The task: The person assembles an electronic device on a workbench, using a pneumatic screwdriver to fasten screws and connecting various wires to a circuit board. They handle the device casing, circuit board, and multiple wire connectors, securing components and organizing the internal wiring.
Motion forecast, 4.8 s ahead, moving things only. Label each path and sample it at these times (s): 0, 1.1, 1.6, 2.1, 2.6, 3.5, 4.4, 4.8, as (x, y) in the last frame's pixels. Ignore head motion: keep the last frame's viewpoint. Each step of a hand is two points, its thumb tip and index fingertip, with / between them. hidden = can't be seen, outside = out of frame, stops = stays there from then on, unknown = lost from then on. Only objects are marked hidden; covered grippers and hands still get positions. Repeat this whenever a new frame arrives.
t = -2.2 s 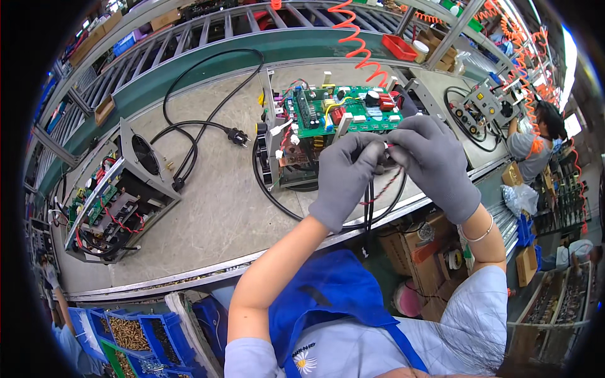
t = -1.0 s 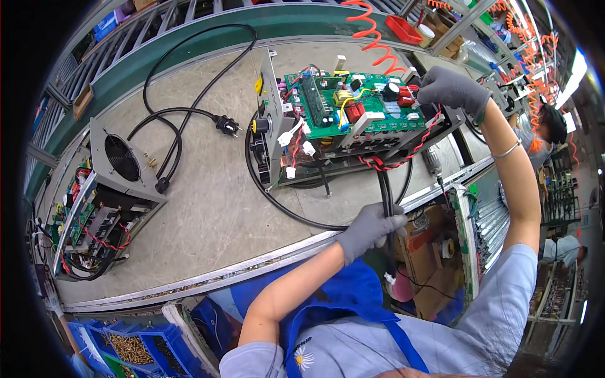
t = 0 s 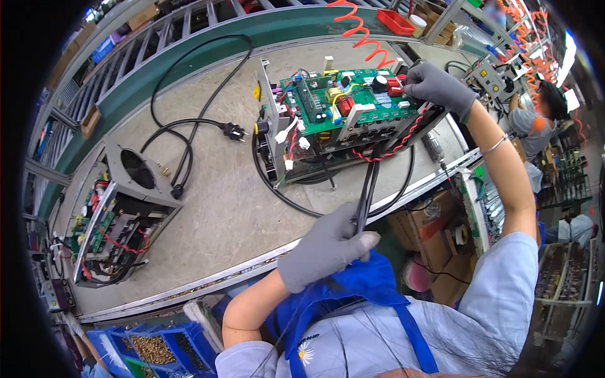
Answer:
red and black twisted wire: (406, 139) (357, 149) stops
black sleeved cable with white connector: (367, 194) (387, 164) (407, 103) (339, 116) (363, 120) (373, 128) (345, 116) (343, 111)
yellow wire with ring terminal: (337, 97) (337, 97) hidden hidden hidden hidden hidden (306, 104)
left hand: (376, 236)/(368, 211) (319, 101)/(322, 76) (346, 81)/(342, 70) (331, 87)/(322, 71) (337, 80)/(329, 69) (341, 55)/(332, 56) (333, 60)/(318, 59) (327, 75)/(314, 61)
right hand: (406, 90)/(415, 92) (372, 173)/(360, 151) (391, 112)/(376, 104) (337, 102)/(339, 99) (344, 104)/(361, 93) (345, 110)/(352, 107) (357, 130)/(350, 112) (346, 132)/(343, 113)

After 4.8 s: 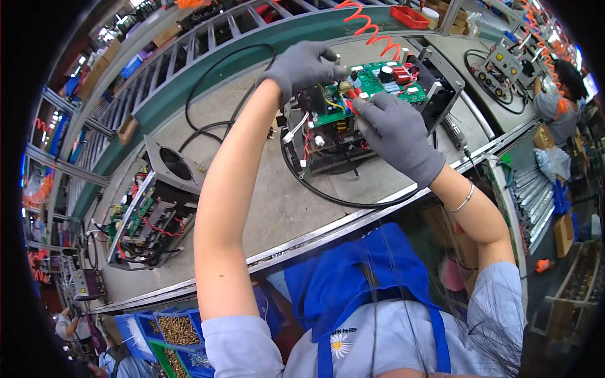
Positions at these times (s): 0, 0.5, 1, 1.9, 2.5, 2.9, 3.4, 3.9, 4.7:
black sleeved cable with white connector: (355, 99) hidden hidden hidden (382, 113) stops
yellow wire with ring terminal: (326, 98) hidden hidden hidden (331, 79) stops
left hand: (342, 70)/(331, 60) (354, 76)/(340, 60) (356, 74)/(346, 73) (349, 72)/(345, 67) (249, 124)/(241, 115) (288, 159)/(282, 150) (321, 191)/(313, 182) (343, 166)/(343, 161) (324, 171)/(328, 167)
right hand: (362, 119)/(357, 102) (362, 105)/(360, 93) (377, 107)/(374, 98) (373, 101)/(372, 101) (349, 180)/(350, 156) (338, 201)/(334, 176) (334, 176)/(333, 169) (347, 155)/(355, 149) (346, 163)/(342, 164)

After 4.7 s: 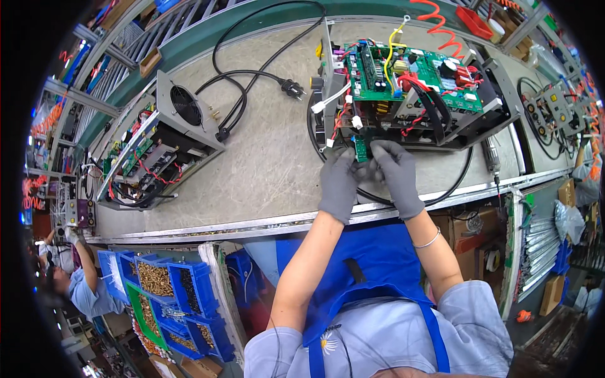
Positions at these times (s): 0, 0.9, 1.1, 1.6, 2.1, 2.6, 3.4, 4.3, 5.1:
small green circuit board: (360, 149) (365, 146) (351, 152) (346, 151) (346, 148) (343, 150) (341, 151) hidden (347, 151)
yellow-green ground wire: hidden (326, 142) (327, 144) (338, 145) (340, 143) (340, 143) hidden hidden hidden
left hand: (348, 149)/(353, 146) (323, 155)/(310, 145) (322, 156)/(316, 150) (328, 161)/(334, 159) (336, 158)/(331, 153) (335, 155)/(339, 159) (324, 195)/(331, 204) (212, 332)/(212, 333) (330, 178)/(333, 171)
right hand: (374, 149)/(369, 147) (349, 148)/(359, 138) (355, 141)/(355, 136) (345, 137)/(348, 142) (354, 138)/(348, 146) (349, 136)/(346, 140) (350, 144)/(349, 146) (363, 127)/(356, 131) (345, 147)/(342, 152)

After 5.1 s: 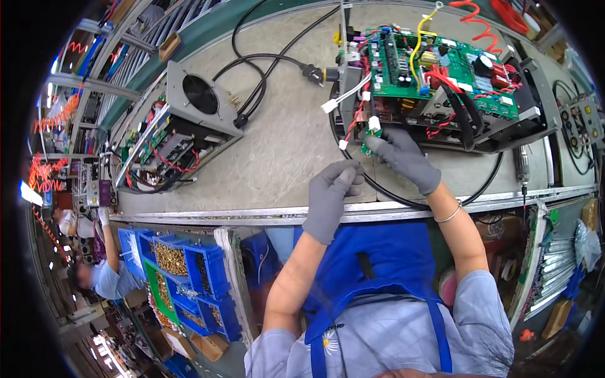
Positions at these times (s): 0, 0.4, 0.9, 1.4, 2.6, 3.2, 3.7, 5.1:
small green circuit board: (370, 144) (367, 139) (363, 138) (362, 136) (359, 141) (356, 142) (355, 139) (360, 145)
yellow-green ground wire: hidden (363, 136) (359, 133) (359, 133) (349, 140) (351, 138) (350, 137) (359, 138)
left hand: (350, 171)/(354, 163) (355, 160)/(353, 148) (352, 156)/(353, 148) (354, 155)/(349, 148) (341, 160)/(344, 150) (347, 158)/(354, 146) (342, 153)/(353, 149) (366, 156)/(358, 138)

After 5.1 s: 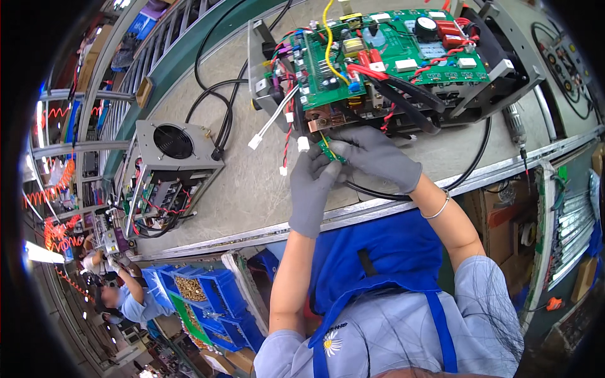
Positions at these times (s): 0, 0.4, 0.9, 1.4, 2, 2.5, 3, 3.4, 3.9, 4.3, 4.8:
small green circuit board: (329, 150) (340, 141) (334, 146) (330, 141) (331, 133) (343, 131) (338, 133) (339, 129) (336, 130) (334, 127) (329, 133)
pneumatic screwdriver with orange coiled hose: (514, 124) (514, 124) (514, 124) (514, 124) (514, 124) (516, 103) (577, 183) (478, 191) (436, 212) (462, 229) (394, 232)
yellow-green ground wire: (326, 144) (341, 139) (331, 140) (327, 138) (328, 132) (340, 129) (331, 129) (334, 129) (334, 128) (328, 126) (323, 130)
left hand: (336, 161)/(327, 143) (349, 154)/(338, 128) (335, 155)/(335, 134) (335, 155)/(326, 134) (339, 142)/(324, 124) (347, 142)/(333, 127) (341, 137)/(335, 124) (343, 138)/(333, 121) (342, 139)/(334, 122) (341, 138)/(338, 125) (333, 141)/(329, 128)
right hand: (333, 147)/(334, 146) (347, 141)/(351, 135) (350, 138)/(356, 153) (342, 123)/(345, 129) (386, 181)/(374, 162) (511, 112)/(517, 96) (582, 169)/(582, 136) (455, 181)/(478, 144) (465, 218)/(434, 171) (439, 247)/(440, 205) (392, 271)/(384, 226)

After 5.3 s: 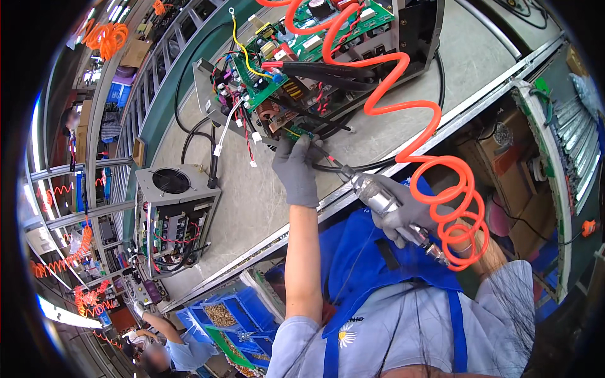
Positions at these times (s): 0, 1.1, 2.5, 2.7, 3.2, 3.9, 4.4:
pneumatic screwdriver with orange coiled hose: (380, 198) (368, 189) (346, 190) (340, 195) (342, 193) (515, 191) (472, 39)
left hand: (302, 138)/(298, 129) (295, 140)/(275, 133) (303, 125)/(270, 106) (302, 128)/(264, 106) (305, 129)/(268, 103) (297, 132)/(278, 122) (298, 143)/(284, 130)
right hand: (387, 225)/(365, 194) (374, 219)/(352, 188) (349, 225)/(342, 176) (341, 226)/(337, 173) (341, 223)/(341, 174) (539, 203)/(500, 173) (460, 13)/(447, 18)

